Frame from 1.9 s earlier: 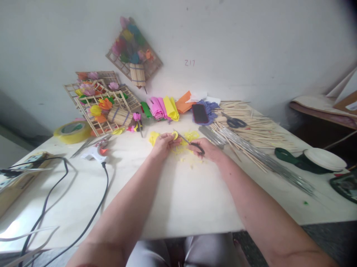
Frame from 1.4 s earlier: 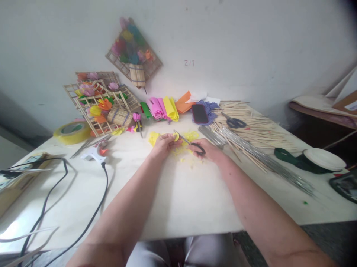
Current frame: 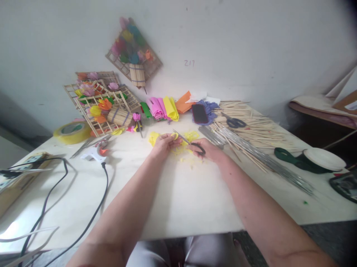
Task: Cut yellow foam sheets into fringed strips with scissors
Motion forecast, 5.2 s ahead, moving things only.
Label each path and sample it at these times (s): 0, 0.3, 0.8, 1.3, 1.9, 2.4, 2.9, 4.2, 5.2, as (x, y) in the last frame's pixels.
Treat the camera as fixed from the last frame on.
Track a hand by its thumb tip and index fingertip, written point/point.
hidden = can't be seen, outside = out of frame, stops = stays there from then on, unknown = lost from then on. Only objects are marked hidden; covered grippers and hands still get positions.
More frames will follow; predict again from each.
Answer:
black-handled scissors: (190, 143) (190, 143) (191, 142) (199, 137) (204, 137) (201, 139) (198, 136) (202, 134) (195, 134)
small yellow foam piece: (175, 136) (176, 137) (176, 136) (169, 133) (166, 137) stops
folded yellow foam strip: hidden hidden hidden (194, 148) (194, 148) (193, 149) (193, 147) (191, 138) (188, 139)
left hand: (177, 136)/(177, 137) (178, 137)/(178, 138) (176, 135)/(176, 136) (170, 130)/(169, 131) (164, 138)/(164, 136) (185, 145)/(186, 146) (187, 150)/(188, 151) (185, 140)/(185, 142) (185, 139)/(183, 141)
right hand: (187, 148)/(194, 152) (187, 148)/(193, 152) (188, 147)/(192, 149) (193, 140)/(195, 140) (199, 143)/(197, 134) (198, 148)/(197, 142) (198, 143)/(196, 136) (195, 139)/(197, 132) (194, 142)/(192, 133)

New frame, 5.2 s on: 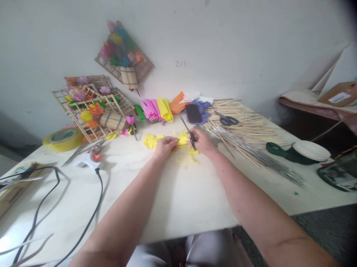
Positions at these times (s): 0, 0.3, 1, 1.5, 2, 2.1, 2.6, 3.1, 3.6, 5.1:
black-handled scissors: (190, 133) (191, 133) (194, 133) (197, 130) (196, 130) (196, 130) (193, 130) (189, 137) (187, 140) (186, 143)
folded yellow foam strip: (183, 139) (180, 140) (183, 138) (183, 137) (183, 138) (183, 138) (179, 138) (177, 136) (174, 136) (172, 137)
left hand: (180, 140)/(178, 142) (173, 136)/(172, 137) (178, 136)/(177, 139) (178, 137)/(177, 140) (181, 138)/(179, 141) (177, 134)/(179, 138) (179, 139)/(177, 143) (174, 136)/(173, 139) (173, 137)/(170, 139) (169, 138)/(166, 140)
right hand: (188, 142)/(186, 133) (190, 140)/(188, 133) (187, 138)/(187, 131) (190, 138)/(191, 130) (187, 137)/(190, 129) (188, 137)/(190, 128) (185, 138)/(188, 128) (186, 141)/(186, 143) (186, 144)/(187, 147) (187, 146)/(188, 148)

